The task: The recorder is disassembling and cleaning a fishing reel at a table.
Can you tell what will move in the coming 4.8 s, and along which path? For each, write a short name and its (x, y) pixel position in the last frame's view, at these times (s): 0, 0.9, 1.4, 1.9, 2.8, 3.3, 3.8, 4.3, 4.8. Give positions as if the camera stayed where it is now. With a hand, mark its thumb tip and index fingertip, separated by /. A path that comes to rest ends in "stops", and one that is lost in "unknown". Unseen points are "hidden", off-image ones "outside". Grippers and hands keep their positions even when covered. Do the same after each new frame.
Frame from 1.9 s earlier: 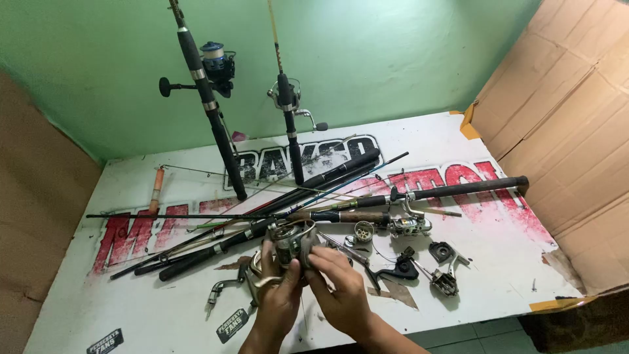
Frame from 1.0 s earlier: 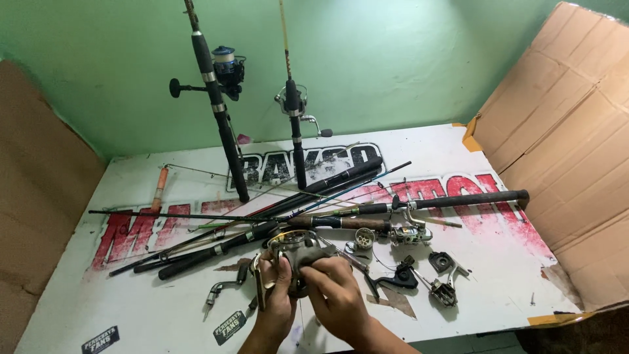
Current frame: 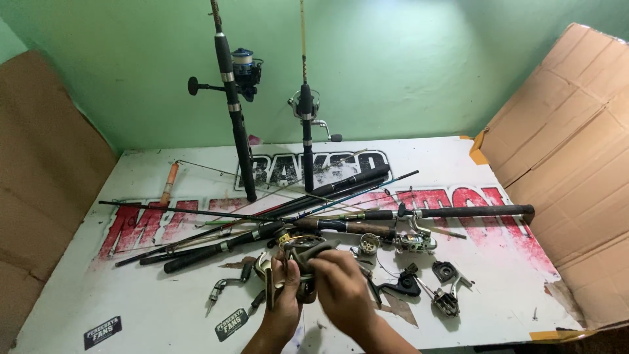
right hand: (315, 267)/(311, 265) (311, 282)/(307, 277) (320, 271)/(315, 270) (322, 273)/(319, 269) (319, 271)/(315, 271) (324, 275)/(321, 269) (319, 278)/(315, 278) (314, 286)/(309, 281) (319, 274)/(315, 270)

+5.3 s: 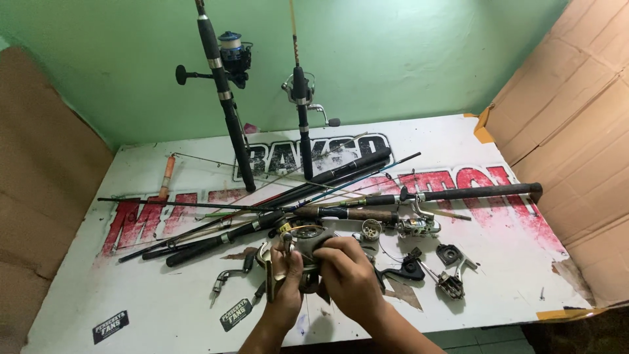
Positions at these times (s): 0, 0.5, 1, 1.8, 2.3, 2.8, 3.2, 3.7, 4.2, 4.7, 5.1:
gray cleaning cloth: (316, 244) (315, 243) (314, 249) (314, 247) (316, 246) (316, 243) (314, 244) (311, 245) (312, 245) (336, 252) (326, 248)
left hand: (293, 254)/(302, 246) (295, 254)/(301, 244) (294, 255)/(302, 244) (296, 256)/(293, 240) (297, 257)/(303, 245) (296, 254)/(302, 243) (291, 253)/(296, 239) (283, 251)/(296, 243) (280, 250)/(294, 241) (292, 254)/(280, 234) (300, 255)/(293, 228)
right hand: (322, 261)/(317, 253) (320, 264)/(315, 257) (318, 269)/(313, 263) (312, 273)/(308, 266) (312, 267)/(311, 267) (315, 261)/(311, 257) (315, 263)/(313, 260) (316, 273)/(310, 265) (316, 268)/(312, 265) (342, 253)/(341, 246) (324, 265)/(321, 259)

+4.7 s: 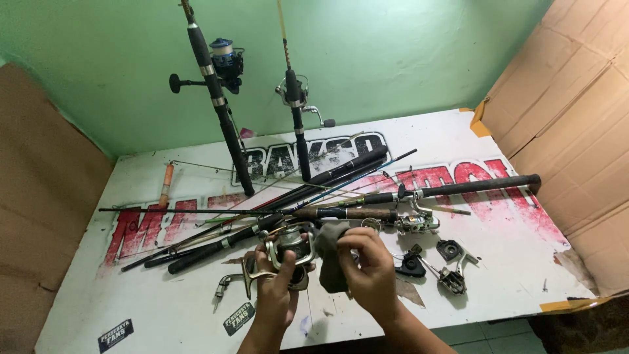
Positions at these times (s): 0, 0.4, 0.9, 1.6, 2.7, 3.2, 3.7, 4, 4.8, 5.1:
gray cleaning cloth: (332, 252) (322, 247) (321, 245) (316, 249) (316, 244) (313, 251) (305, 258) (310, 256) (313, 252) (313, 251)
left hand: (289, 255)/(278, 235) (298, 256)/(290, 228) (294, 258)/(303, 245) (289, 257)/(302, 245) (298, 257)/(303, 235) (299, 260)/(296, 235) (290, 258)/(290, 235) (282, 255)/(303, 247) (289, 259)/(294, 235) (291, 262)/(291, 237)
right hand: (339, 252)/(337, 245) (321, 265)/(318, 259) (326, 262)/(324, 256) (324, 267)/(320, 263) (322, 267)/(320, 258) (321, 267)/(319, 262) (315, 278)/(311, 273) (316, 273)/(314, 269) (320, 264)/(318, 264) (322, 264)/(319, 261)

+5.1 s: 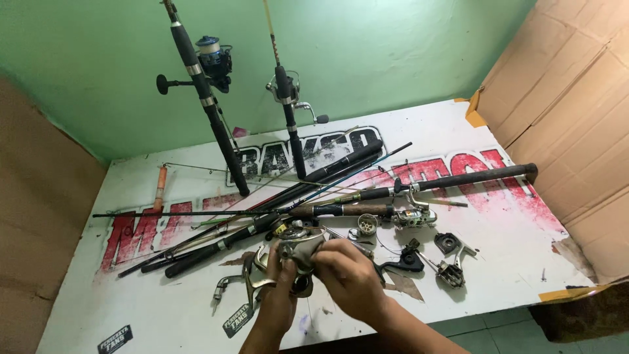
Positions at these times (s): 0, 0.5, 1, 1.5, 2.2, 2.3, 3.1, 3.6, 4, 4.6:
silver spinning fishing reel: (295, 256) (297, 254) (297, 256) (299, 254) (305, 247) (305, 246) (305, 250) (307, 243) (299, 243) (297, 245)
gray cleaning cloth: (308, 251) (306, 252) (306, 247) (308, 241) (315, 231) (314, 232) (312, 234) (318, 233) (309, 232) (305, 235)
left hand: (288, 262)/(287, 238) (287, 260)/(292, 239) (286, 257)/(299, 242) (291, 251)/(298, 232) (297, 240)/(295, 223) (297, 239)/(298, 222) (297, 248)/(297, 224) (303, 248)/(301, 225) (291, 242)/(297, 223) (288, 245)/(300, 228)
right hand: (317, 264)/(314, 261) (316, 268)/(311, 265) (315, 264)/(310, 260) (320, 252)/(313, 245) (323, 239)/(317, 241) (320, 241)/(313, 243) (322, 248)/(321, 234) (324, 241)/(320, 232) (315, 256)/(310, 241) (313, 263)/(310, 233)

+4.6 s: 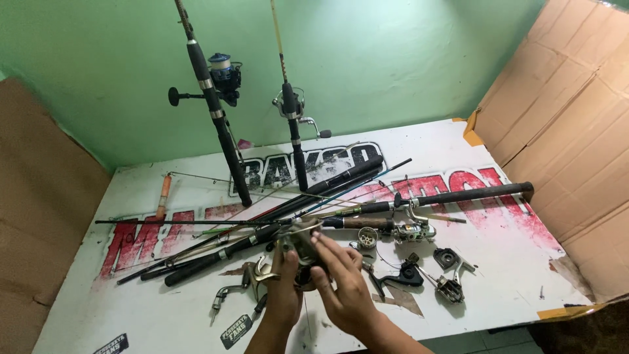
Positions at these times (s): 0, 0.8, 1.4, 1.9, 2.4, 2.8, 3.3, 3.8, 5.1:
right hand: (314, 270)/(312, 241) (311, 275)/(306, 246) (311, 271)/(310, 241) (305, 276)/(300, 252) (302, 280)/(296, 255) (307, 271)/(305, 244) (309, 273)/(305, 250) (305, 279)/(302, 252) (306, 271)/(304, 243)

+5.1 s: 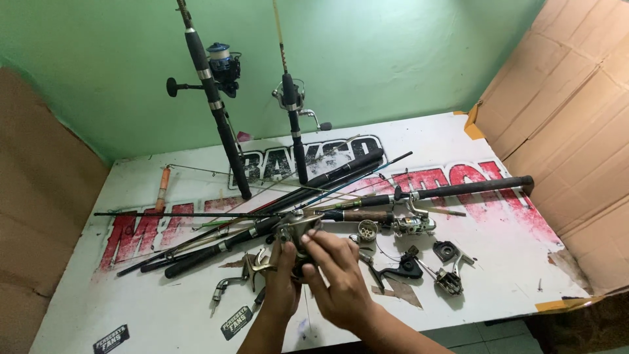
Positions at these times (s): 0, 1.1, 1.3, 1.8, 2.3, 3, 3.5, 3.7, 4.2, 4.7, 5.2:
right hand: (305, 266)/(303, 238) (307, 262)/(309, 229) (313, 263)/(313, 230) (310, 273)/(309, 239) (308, 272)/(307, 235) (312, 265)/(311, 228) (310, 270)/(307, 237) (304, 277)/(304, 240) (307, 273)/(308, 236) (306, 270)/(305, 235) (307, 270)/(310, 231)

